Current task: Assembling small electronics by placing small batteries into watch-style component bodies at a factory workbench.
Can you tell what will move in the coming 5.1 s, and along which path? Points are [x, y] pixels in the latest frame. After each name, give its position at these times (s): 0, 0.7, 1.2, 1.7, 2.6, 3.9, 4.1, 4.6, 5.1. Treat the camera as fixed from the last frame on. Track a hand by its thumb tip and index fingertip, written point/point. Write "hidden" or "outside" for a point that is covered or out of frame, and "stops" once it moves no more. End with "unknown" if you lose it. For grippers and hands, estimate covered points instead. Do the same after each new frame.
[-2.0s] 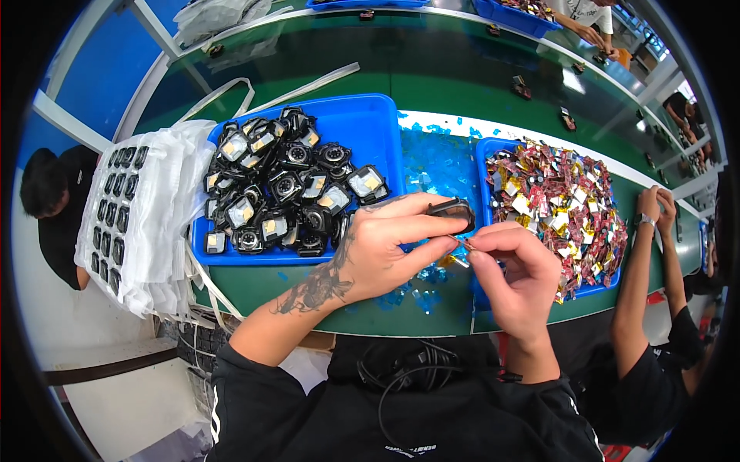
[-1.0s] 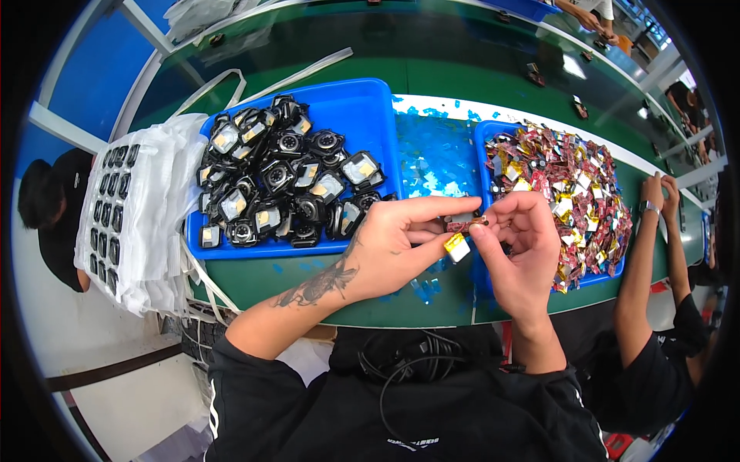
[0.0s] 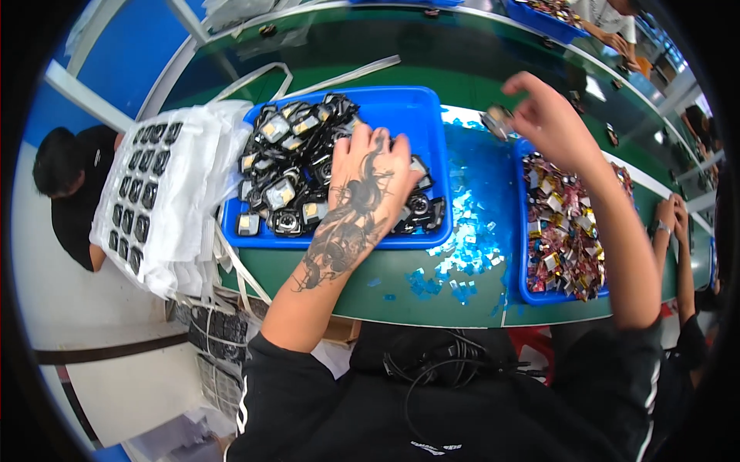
black watch body: [498, 121] [567, 115] stops
red circuit board with battery: [493, 126] [607, 139] stops
black watch body: [417, 172] [441, 169] [444, 174] [462, 178] [477, 199] [470, 211] [473, 184] [492, 197] [515, 207]
red circuit board with battery: hidden hidden hidden [536, 214] [497, 230] [499, 239] [528, 217] [497, 224] [508, 237]
left hand: [420, 177]/[412, 148] [447, 155]/[456, 150] [453, 162]/[459, 157] [494, 223]/[499, 194] [498, 244]/[498, 227] [490, 230]/[497, 220] [477, 195]/[481, 153] [486, 206]/[491, 181] [499, 226]/[509, 194]
right hand: [511, 127]/[512, 96] [556, 151]/[556, 144] [562, 152]/[561, 140] [539, 224]/[546, 214] [511, 218]/[519, 215] [511, 222]/[504, 202] [546, 219]/[551, 206] [502, 217]/[510, 207] [514, 226]/[522, 220]

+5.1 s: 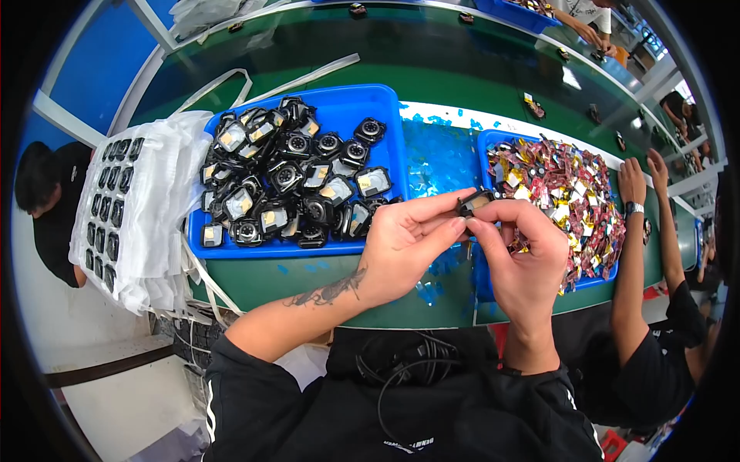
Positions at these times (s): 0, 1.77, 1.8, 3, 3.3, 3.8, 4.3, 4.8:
black watch body: [475, 203] [467, 204] [467, 202] [477, 230] [469, 238] [466, 228] [466, 218] [460, 191]
red circuit board with battery: [469, 234] [478, 237] [477, 231] [484, 257] [478, 239] [473, 228] [468, 220] [456, 201]
left hand: [459, 224]/[470, 189] [447, 226]/[454, 189] [443, 219]/[448, 181] [459, 252]/[469, 236] [461, 250]/[462, 243] [463, 245]/[466, 215] [463, 237]/[464, 186] [428, 195]/[432, 153]
right hand: [476, 223]/[484, 217] [484, 233]/[492, 217] [487, 230]/[496, 208] [495, 246]/[489, 244] [490, 246]/[490, 247] [482, 237]/[496, 216] [476, 231]/[497, 209] [475, 194]/[476, 152]

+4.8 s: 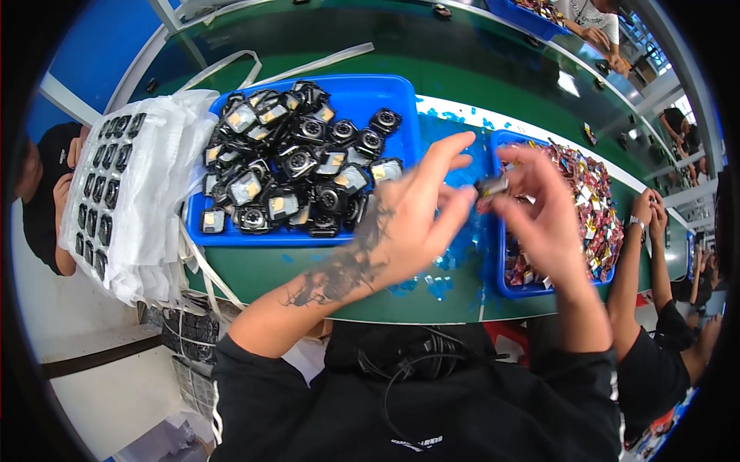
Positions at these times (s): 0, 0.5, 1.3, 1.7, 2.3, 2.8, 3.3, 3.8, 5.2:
black watch body: [493, 187] [480, 88] [564, 102] stops
red circuit board with battery: [488, 196] [476, 81] [561, 96] stops
black watch body: [386, 172] [386, 172] [440, 169] [445, 171] [447, 171] [466, 183] [454, 189] [463, 193] [485, 187]
red circuit board with battery: hidden hidden hidden hidden [597, 192] [510, 227] [468, 242] [487, 225] [485, 229]
left hand: [454, 189]/[462, 148] [388, 177]/[393, 155] [433, 154]/[441, 140] [444, 173]/[440, 140] [445, 177]/[447, 143] [487, 231]/[497, 205] [472, 237]/[469, 223] [481, 231]/[479, 213] [472, 215]/[483, 170]
right hand: [498, 192]/[501, 151] [478, 97]/[486, 76] [572, 133]/[569, 126] [565, 147]/[566, 146] [593, 191]/[595, 186] [513, 235]/[518, 228] [486, 223]/[492, 217] [499, 203]/[499, 192] [490, 208]/[490, 199]

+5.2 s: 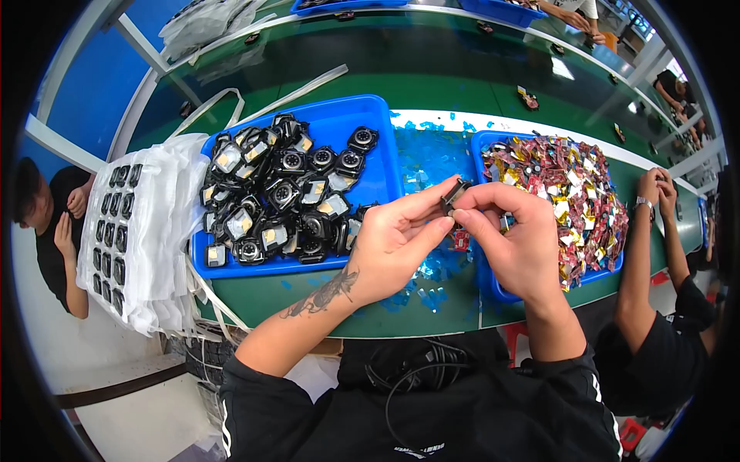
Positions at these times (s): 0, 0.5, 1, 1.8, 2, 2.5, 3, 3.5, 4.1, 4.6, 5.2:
black watch body: [456, 195] [458, 194] [459, 205] [467, 210] [456, 221] [453, 220] [455, 150] [479, 84] stops
red circuit board with battery: [460, 238] [460, 234] [475, 237] [474, 229] [461, 235] [458, 235] [457, 166] [477, 78] stops
black watch body: [350, 161] [350, 161] [350, 161] [350, 161] [350, 161] [350, 161] hidden hidden [396, 180] [399, 193] [433, 213]
red circuit board with battery: hidden hidden hidden hidden hidden hidden hidden hidden [535, 166] [549, 201] [461, 254]
left hand: [445, 225]/[453, 178] [439, 210]/[447, 166] [434, 242]/[461, 217] [455, 242]/[466, 215] [452, 242]/[465, 202] [457, 242]/[473, 210] [400, 175]/[399, 131] [376, 157]/[375, 159] [394, 169]/[392, 167] [417, 191]/[416, 171] [461, 254]/[464, 239]
right hand: [463, 216]/[462, 207] [465, 224]/[488, 211] [477, 235]/[477, 218] [473, 233]/[490, 208] [474, 234]/[493, 205] [474, 228]/[493, 194] [475, 158]/[475, 122] [476, 87]/[481, 75] [540, 173]/[541, 159] [552, 184]/[561, 159] [477, 230]/[479, 220]

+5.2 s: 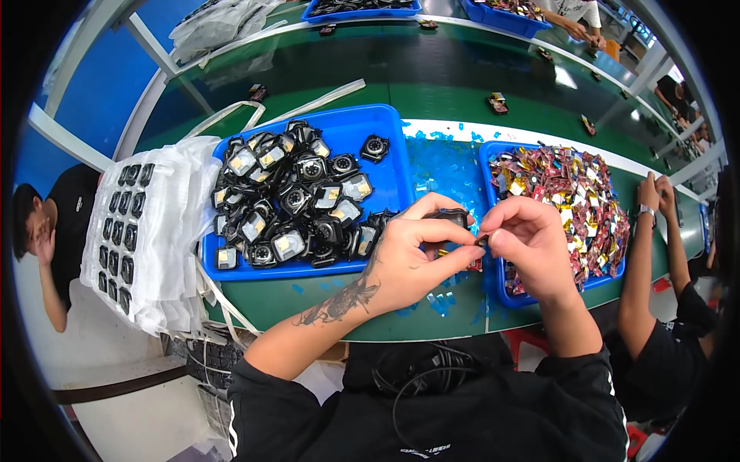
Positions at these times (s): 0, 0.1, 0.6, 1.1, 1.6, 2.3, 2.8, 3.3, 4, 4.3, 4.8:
black watch body: [446, 219] [444, 218] [432, 210] [452, 226] [471, 205] [482, 206] [490, 220] [481, 212] [478, 217] [480, 220] [468, 218]
red circuit board with battery: [472, 259] [471, 256] [452, 240] [480, 250] [503, 230] [486, 239] [488, 258] [489, 250] [478, 233] [479, 229] [465, 221]
left hand: [471, 259]/[474, 245] [471, 257]/[473, 245] [465, 245]/[460, 235] [443, 230]/[453, 204] [450, 220]/[453, 187] [460, 237]/[467, 197] [458, 244]/[466, 207] [460, 240]/[479, 217] [465, 248]/[476, 219] [469, 244]/[474, 204] [454, 231]/[445, 175]
right hand: [487, 236]/[489, 227] [490, 232]/[488, 229] [485, 226]/[479, 208] [479, 237]/[478, 230] [488, 222]/[488, 212] [477, 224]/[482, 217] [482, 226]/[505, 219] [489, 251]/[494, 237] [486, 238]/[501, 213] [483, 235]/[503, 222] [474, 228]/[486, 190]

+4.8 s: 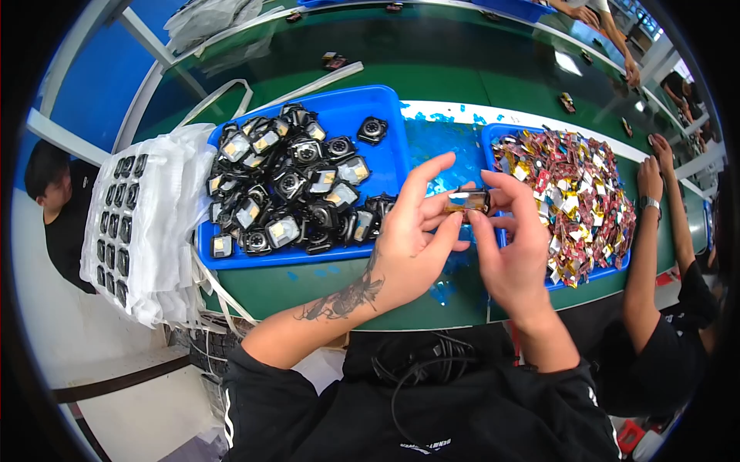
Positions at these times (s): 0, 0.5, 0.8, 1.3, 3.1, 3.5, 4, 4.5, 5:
black watch body: [468, 202] [472, 87] [526, 96] stops
red circuit board with battery: [465, 204] [461, 82] [520, 91] stops
black watch body: [372, 129] [380, 131] [384, 132] [392, 153] [433, 185] [435, 185] [468, 189] [450, 168] [467, 174]
red circuit board with battery: hidden hidden hidden hidden [466, 209] [490, 214] [469, 233] [483, 220] [463, 223]
left hand: [455, 215]/[446, 157] [392, 164]/[385, 138] [381, 146]/[369, 114] [391, 143]/[400, 134] [466, 214]/[469, 209] [439, 198]/[440, 160] [462, 224]/[456, 165] [433, 179]/[445, 148] [452, 200]/[459, 162]
right hand: [476, 213]/[490, 173] [463, 99]/[468, 81] [497, 88]/[500, 84] [538, 172]/[543, 162] [491, 201]/[492, 194] [508, 200]/[499, 193] [479, 195]/[467, 180] [484, 211]/[478, 191] [469, 196]/[468, 187]

